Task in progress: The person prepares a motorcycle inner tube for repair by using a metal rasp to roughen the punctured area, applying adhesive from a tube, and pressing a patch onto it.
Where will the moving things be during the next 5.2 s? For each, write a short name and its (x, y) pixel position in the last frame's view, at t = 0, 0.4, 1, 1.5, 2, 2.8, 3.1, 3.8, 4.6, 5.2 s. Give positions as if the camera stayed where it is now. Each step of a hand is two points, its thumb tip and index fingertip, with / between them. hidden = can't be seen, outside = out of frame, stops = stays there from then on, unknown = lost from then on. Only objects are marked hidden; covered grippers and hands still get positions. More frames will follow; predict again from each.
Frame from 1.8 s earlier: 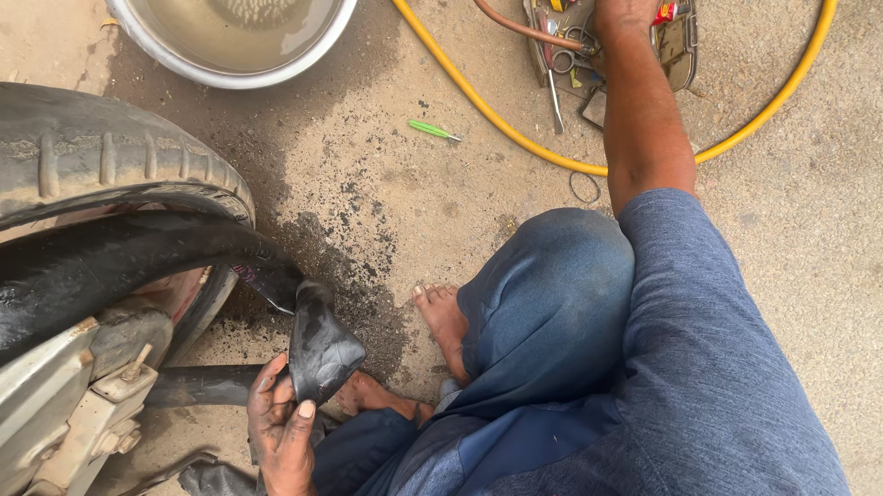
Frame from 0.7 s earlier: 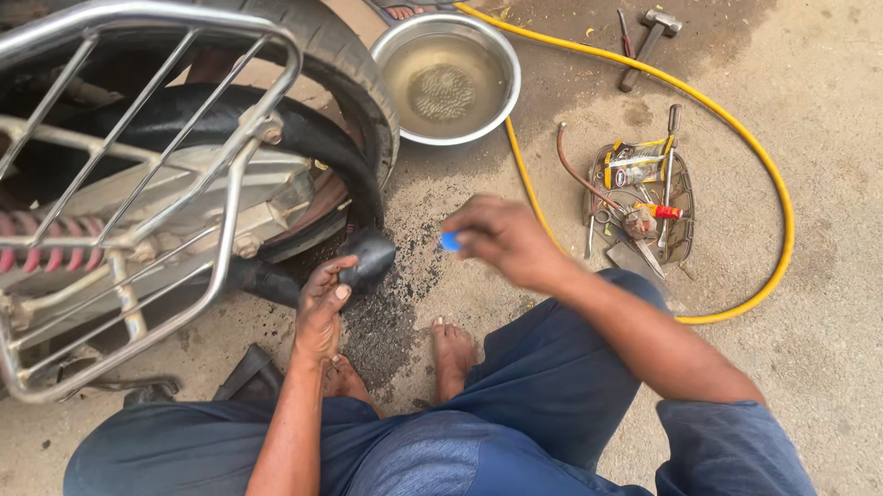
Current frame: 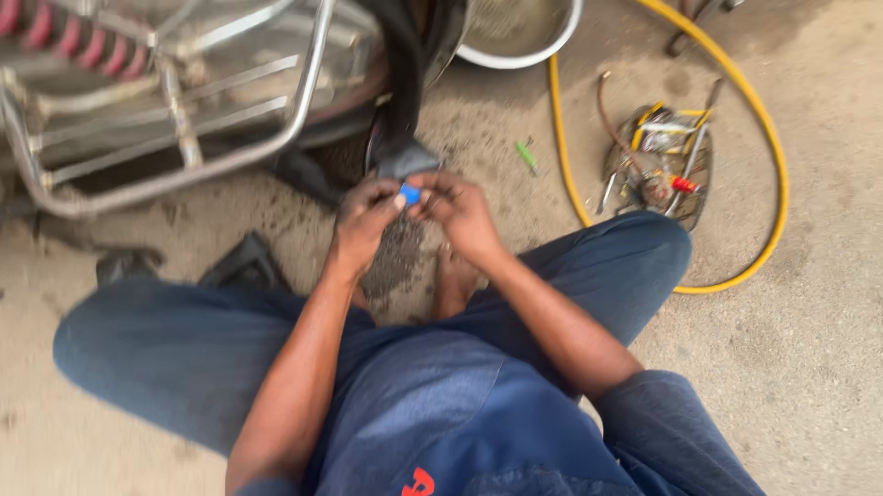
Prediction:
black rubber inner tube: (403, 157) (399, 156) (404, 165) (412, 170) (411, 175) (412, 172) (414, 183) (415, 182) (407, 185) (414, 177)
round tube repair patch: (410, 193) (407, 184) (391, 197) (416, 209) (416, 211) (417, 213) (504, 154) (484, 189) (425, 207) (417, 184)
blue patch backing piece: hidden hidden hidden hidden (416, 217) (398, 207) (402, 228) (445, 282) (434, 249) (400, 218)
left hand: (401, 199)/(407, 196) (398, 182)/(394, 183) (386, 202)/(382, 205) (411, 208)/(402, 207) (401, 211)/(407, 206) (383, 198)/(391, 201) (377, 204)/(390, 206) (396, 212)/(399, 220) (387, 207)/(401, 210) (379, 196)/(390, 195)
right hand: (422, 194)/(411, 182) (418, 188)/(410, 179) (485, 146)/(489, 149) (425, 204)/(422, 201) (426, 204)/(424, 206) (428, 212)/(428, 213) (510, 163)/(513, 161) (492, 192)/(497, 182) (428, 214)/(430, 207) (470, 191)/(462, 190)

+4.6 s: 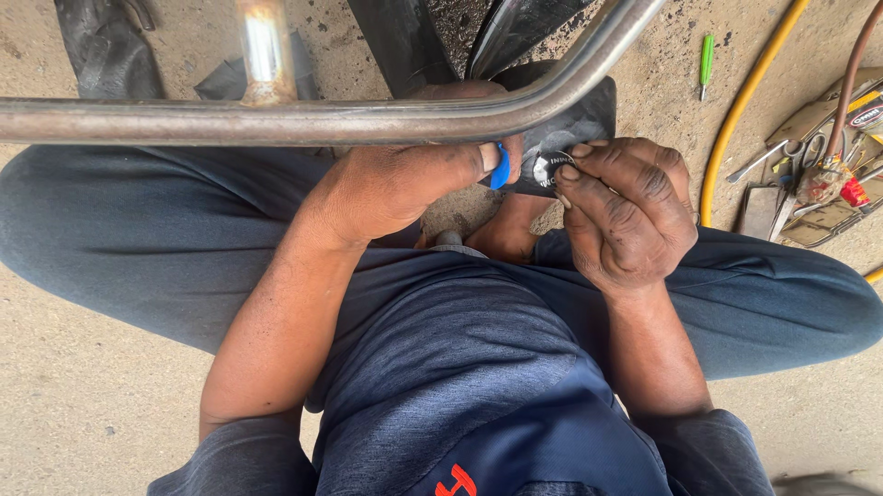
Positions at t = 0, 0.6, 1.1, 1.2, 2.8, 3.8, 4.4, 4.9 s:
black rubber inner tube: (559, 131) (576, 113) (586, 90) (575, 98) (554, 149) (537, 101) (526, 111) (444, 98)
round tube repair patch: (553, 168) (572, 128) (562, 122) (562, 124) (532, 166) (523, 112) (518, 112) (448, 106)
blue patch backing piece: (499, 167) (478, 96) (495, 105) (491, 98) (420, 129) stops
flat metal rasp: (759, 212) (759, 212) (759, 212) (759, 212) (711, 270) (729, 268) (517, 166) (446, 185)
left hand: (497, 159)/(514, 168) (489, 116)/(508, 123) (522, 153)/(519, 156) (520, 147)/(521, 151) (545, 156)/(546, 128) (516, 118)/(530, 61) (487, 144)/(470, 95) (447, 136)/(461, 113)
right hand: (549, 179)/(564, 178) (646, 182)/(625, 157) (607, 96)/(567, 75) (646, 105)/(569, 72) (700, 298)/(719, 300) (814, 349)/(831, 319) (538, 172)/(547, 153) (652, 258)/(678, 239)

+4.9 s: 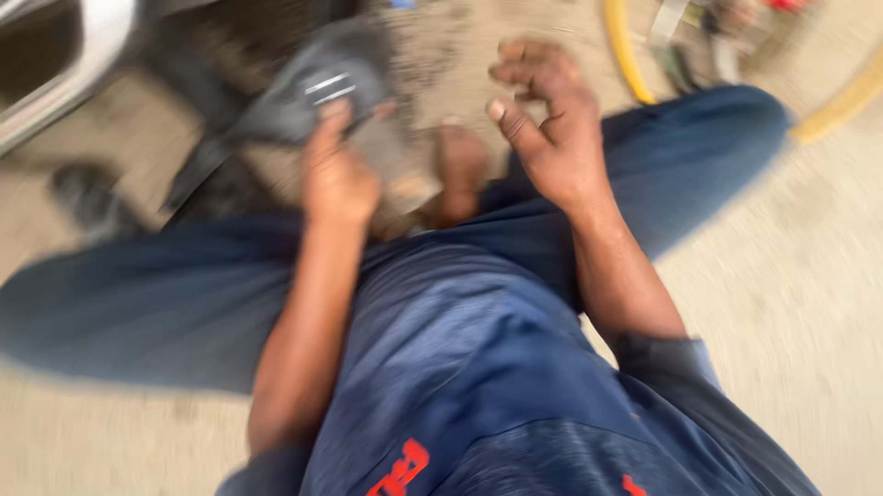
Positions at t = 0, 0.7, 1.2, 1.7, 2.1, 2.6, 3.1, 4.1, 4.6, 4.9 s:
black rubber inner tube: (324, 85) (408, 120) (400, 117) (329, 115) (301, 135) (304, 131) (330, 126) (333, 124) (340, 122) (327, 131)
round tube repair patch: (331, 90) (378, 134) (395, 120) (354, 100) (326, 118) (328, 111) (356, 112) (351, 106) (362, 110) (348, 116)
flat metal rasp: (386, 158) (391, 172) (424, 175) (412, 157) (388, 177) (381, 187) (397, 191) (391, 194) (396, 195) (386, 200)
red-handled flat screwdriver: (675, 2) (675, 2) outside outside (403, 92) (444, 73) (483, 55) hidden hidden (499, 61)
left hand: (338, 108)/(347, 92) (389, 150)/(366, 120) (401, 138)/(395, 116) (350, 136)/(355, 114) (297, 151)/(334, 109) (349, 157)/(354, 121) (364, 154)/(375, 122) (360, 157)/(377, 138) (363, 135)/(375, 119) (364, 143)/(371, 130)
right hand: (517, 104)/(525, 79) (683, 100)/(688, 105) (716, 117)/(703, 118) outside (434, 139)/(411, 104) (550, 86)/(540, 56) (543, 84)/(546, 81) (544, 92)/(538, 83) (550, 97)/(544, 85) (556, 93)/(549, 80)

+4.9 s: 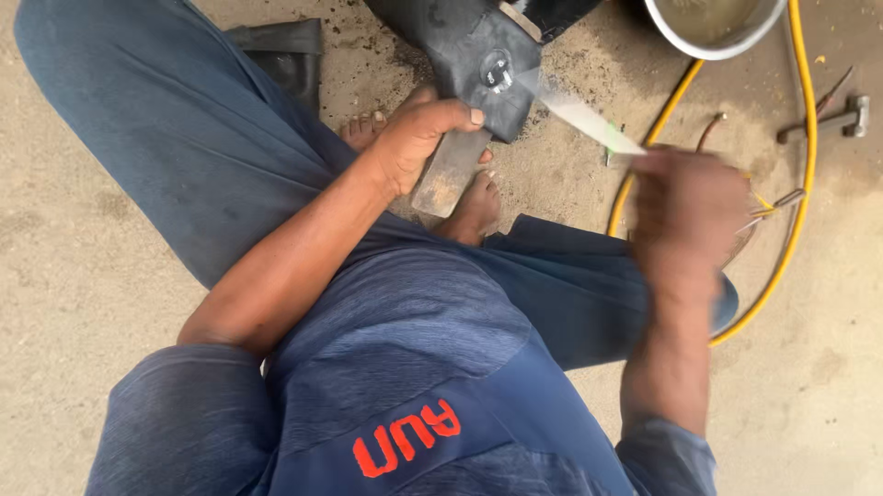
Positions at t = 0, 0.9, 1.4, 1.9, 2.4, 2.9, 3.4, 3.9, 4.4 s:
black rubber inner tube: (480, 66) (491, 59) (506, 37) (500, 34) (512, 11) (531, 6) (524, 156) stops
round tube repair patch: (497, 72) (508, 66) (520, 37) (516, 46) (532, 9) (552, 5) hidden hidden hidden
flat metal rasp: (455, 163) (468, 154) (480, 130) (480, 134) (504, 100) (593, 176) hidden hidden hidden
red-handled flat screwdriver: (607, 135) (574, 126) (563, 124) (552, 123) (726, 95) (621, 149) hidden hidden hidden
left hand: (494, 102)/(497, 99) (488, 101)/(501, 105) (482, 88)/(504, 81) (490, 79)/(510, 73) (505, 51)/(517, 46) (557, 45)/(536, 46) (492, 146)/(505, 89) (559, 179)/(578, 134) (693, 86)/(687, 36)
right hand: (647, 185)/(649, 173) (666, 194)/(672, 180) (668, 200)/(676, 185) (669, 211)/(679, 195) (635, 159)/(629, 159) (622, 194)/(618, 203) (694, 325)/(715, 325) (490, 307)/(515, 309) (453, 316)/(501, 313)

